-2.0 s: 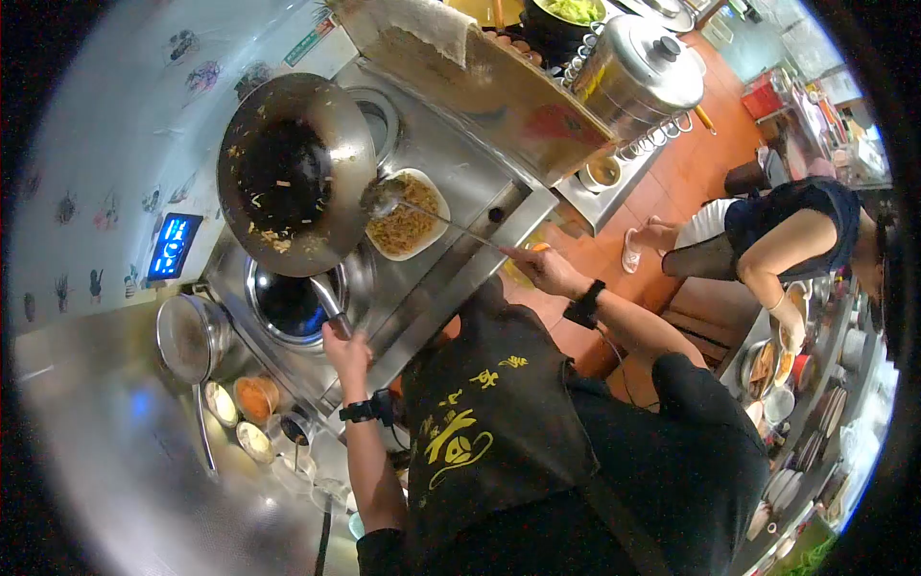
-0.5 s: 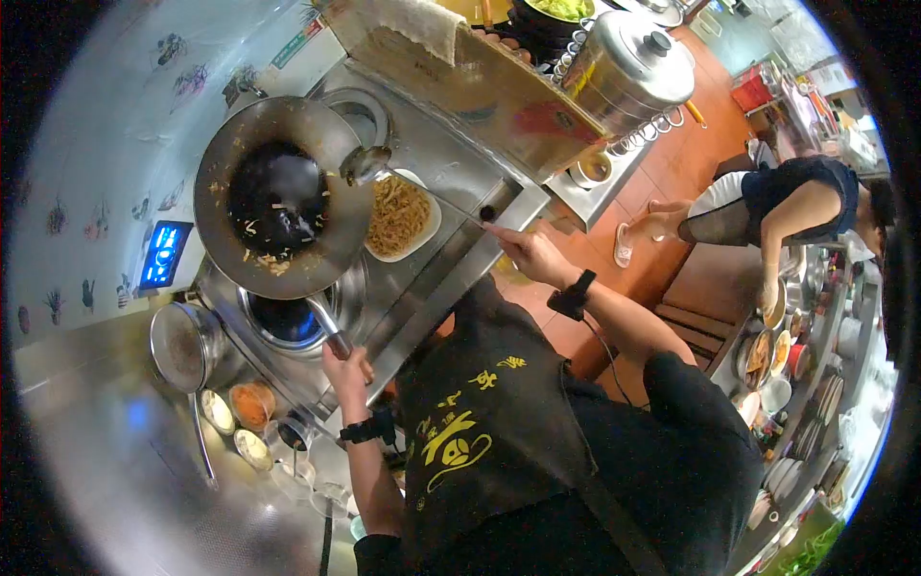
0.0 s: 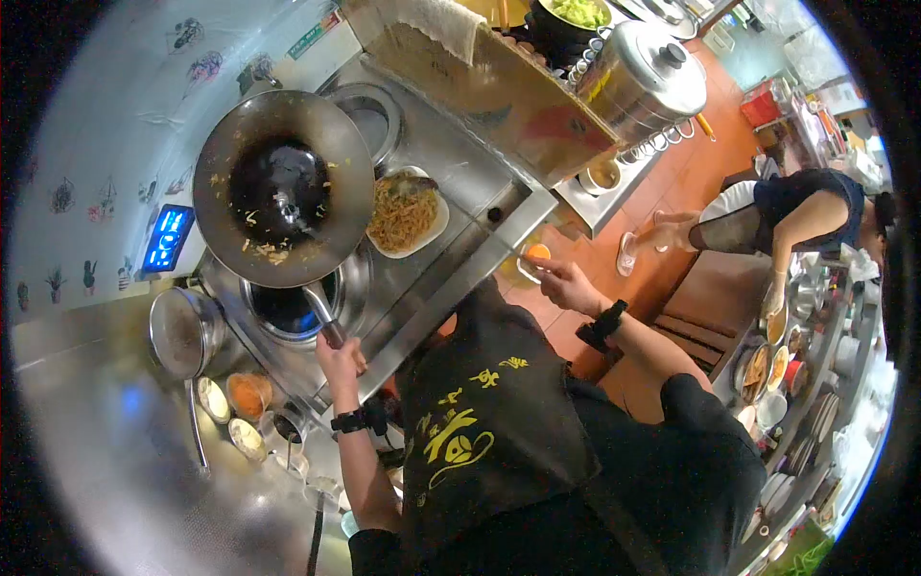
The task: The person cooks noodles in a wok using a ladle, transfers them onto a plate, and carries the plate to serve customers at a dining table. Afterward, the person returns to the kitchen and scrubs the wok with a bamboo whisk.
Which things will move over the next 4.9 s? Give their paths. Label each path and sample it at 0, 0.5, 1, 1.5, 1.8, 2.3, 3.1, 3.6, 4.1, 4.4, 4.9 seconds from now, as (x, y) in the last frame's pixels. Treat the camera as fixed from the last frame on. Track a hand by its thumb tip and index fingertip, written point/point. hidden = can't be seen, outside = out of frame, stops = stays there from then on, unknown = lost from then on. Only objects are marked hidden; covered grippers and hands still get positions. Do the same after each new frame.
steel wok with wooden handle: (283, 190) (254, 230) (272, 276) (282, 287) stops
long steel ladle: (468, 219) (454, 207) (420, 224) (420, 226) (415, 233) (418, 232) (427, 219) (435, 216) (434, 231) (428, 258) (338, 300)
left hand: (355, 338)/(339, 332) (336, 352)/(329, 351) (346, 376)/(342, 375) (354, 383)/(352, 379) (351, 381)/(352, 379) (352, 380)/(354, 378) (353, 381)/(352, 378) (354, 381)/(355, 377) (355, 380)/(355, 376) (354, 379)/(357, 377) (356, 407)/(355, 404)
right hand: (540, 277)/(526, 260) (528, 268)/(512, 250) (466, 271)/(454, 252) (480, 275)/(465, 256) (486, 273)/(463, 254) (496, 266)/(468, 248) (488, 262)/(470, 244) (486, 270)/(474, 251) (503, 282)/(486, 263) (502, 286)/(477, 273) (392, 319)/(378, 298)

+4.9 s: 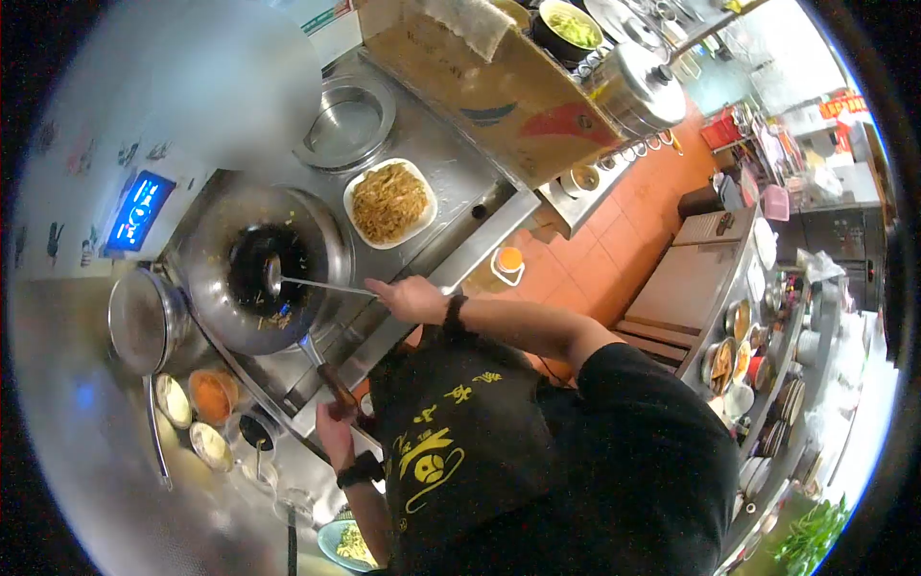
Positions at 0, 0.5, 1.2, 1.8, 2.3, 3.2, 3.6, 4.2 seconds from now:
white square plate of noodles: (390, 203) (390, 203) (391, 199) (388, 203) (497, 230) (741, 299) (766, 230) (771, 141)
left hand: (339, 403)/(338, 401) (350, 433)/(358, 434) (403, 444)/(412, 444) (423, 449)/(431, 448) (385, 436)/(391, 439) (578, 284)/(576, 289) (598, 241)/(596, 245) (670, 145)/(671, 149)
right hand: (388, 303)/(373, 281) (496, 353)/(472, 332) (433, 223)/(435, 222) (428, 216)/(424, 207) (533, 267)/(532, 254) (726, 330)/(727, 327) (758, 263)/(758, 258) (770, 165)/(769, 164)

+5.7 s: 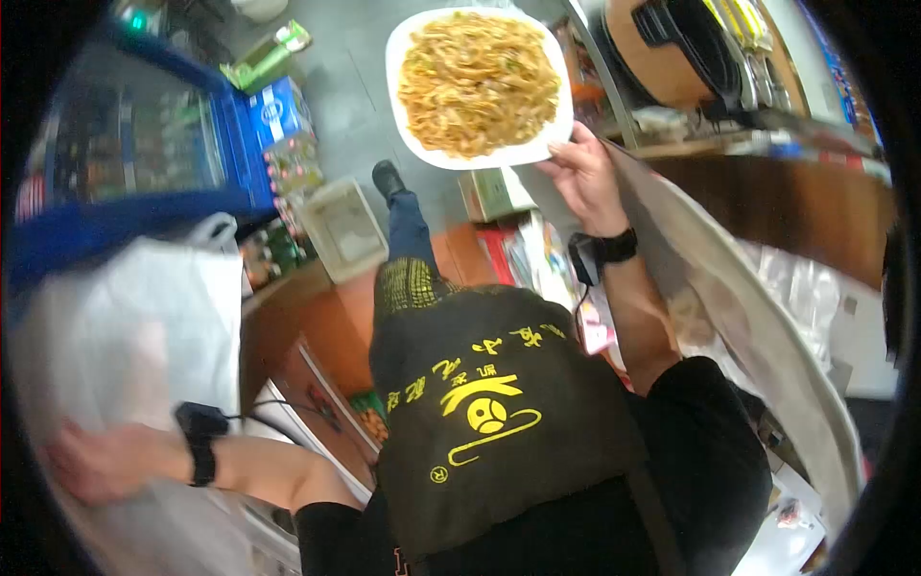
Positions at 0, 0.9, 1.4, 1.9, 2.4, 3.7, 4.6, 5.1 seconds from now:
white square plate of noodles: (479, 86) outside (510, 5) (517, 11) (507, 23) (512, 64) (517, 54) (551, 62)
pair of black chopsticks: hidden hidden hidden hidden (452, 363) hidden (515, 223) (559, 137)
left hand: (62, 416)/(51, 418) (245, 242)/(249, 235) (293, 310)/(290, 301) (428, 278)/(429, 274) (462, 343)/(462, 338) (530, 259)/(527, 258) (509, 256)/(505, 254) (540, 195)/(535, 195)
right hand: (544, 133)/(541, 110) (547, 28)/(544, 13) (563, 41)/(552, 26) (573, 37)/(564, 27) (566, 45)/(557, 33) (560, 77)/(554, 69) (553, 75)/(546, 67) (569, 91)/(562, 79)

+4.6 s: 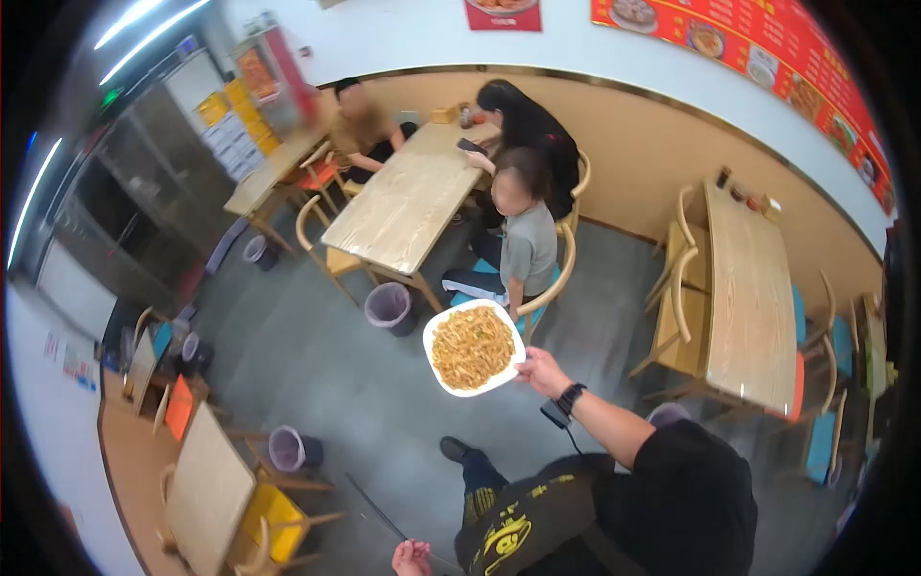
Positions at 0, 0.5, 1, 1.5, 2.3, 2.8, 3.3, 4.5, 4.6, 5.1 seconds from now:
white square plate of noodles: (473, 347) (526, 345) (742, 369) (608, 274) (607, 255) (607, 255) (607, 255) hidden hidden hidden
pair of black chopsticks: (380, 513) (421, 447) (699, 439) (590, 293) (619, 275) (632, 267) (632, 267) hidden hidden hidden
left hand: (402, 543)/(404, 540) (412, 499)/(414, 498) (676, 500)/(676, 502) (572, 324)/(574, 329) (602, 296)/(604, 302) (491, 414)/(486, 413) (640, 486)/(631, 484) unknown
right hand: (512, 365)/(509, 356) (542, 379)/(534, 366) (752, 394)/(751, 387) (632, 295)/(633, 292) (652, 419)/(648, 422) (625, 550)/(623, 547) outside unknown

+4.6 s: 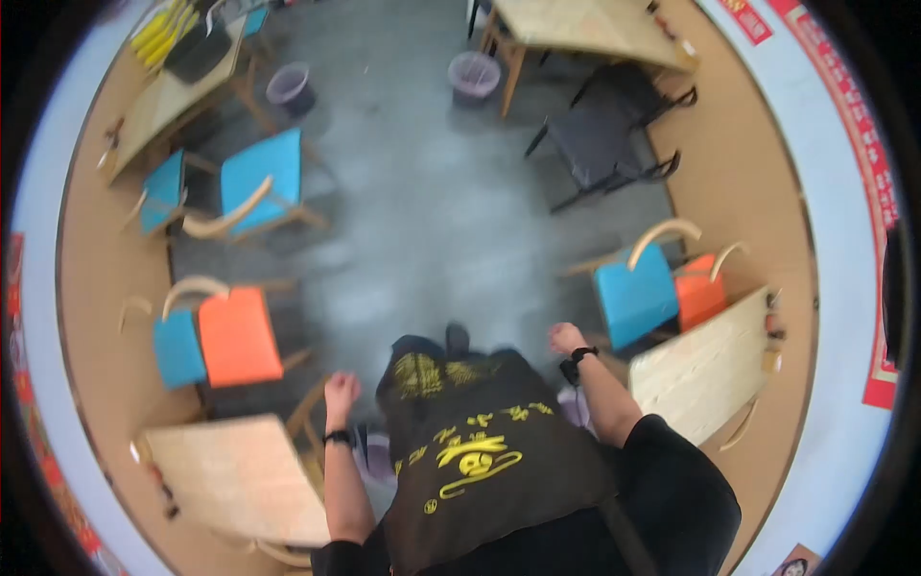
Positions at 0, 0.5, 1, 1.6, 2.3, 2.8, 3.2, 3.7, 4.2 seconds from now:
left hand: (352, 374)/(353, 383) (303, 167)/(302, 171) outside outside outside outside outside outside outside
right hand: (550, 332)/(548, 333) (484, 100)/(481, 99) outside outside outside outside outside outside outside

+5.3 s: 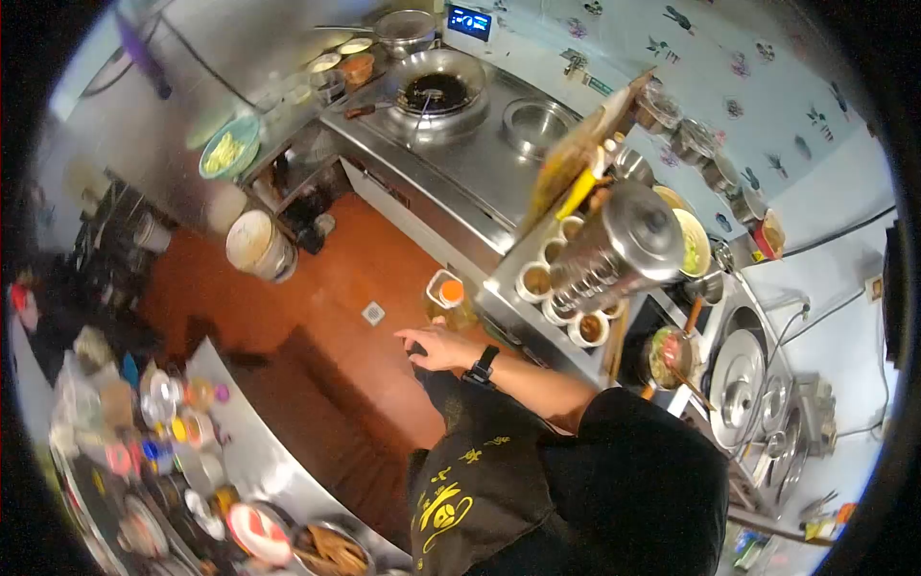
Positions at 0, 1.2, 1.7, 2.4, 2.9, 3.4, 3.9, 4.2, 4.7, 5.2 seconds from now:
long steel ladle: (422, 118) (422, 118) (422, 118) (422, 118) (403, 85) (379, 77) (372, 89) (371, 85) stops
bamboo wok whisk: hidden hidden (279, 166) (417, 104) (464, 90) (434, 73) (418, 41) (422, 42) (439, 50) (436, 63)
left hand: (379, 489)/(385, 492) (243, 316)/(245, 323) (228, 288)/(225, 296) (355, 131)/(365, 135) (376, 94)/(374, 100) (342, 82)/(332, 88) (334, 89)/(326, 96) (334, 81)/(328, 87) (337, 73)/(332, 74) (341, 64)/(336, 61)
right hand: (415, 358)/(400, 335) (274, 195)/(279, 194) (281, 179)/(290, 177) (376, 134)/(381, 136) (436, 106)/(448, 111) (423, 88)/(434, 84) (409, 58)/(417, 52) (416, 60)/(425, 53) (431, 64)/(439, 58) (433, 70)/(439, 70)

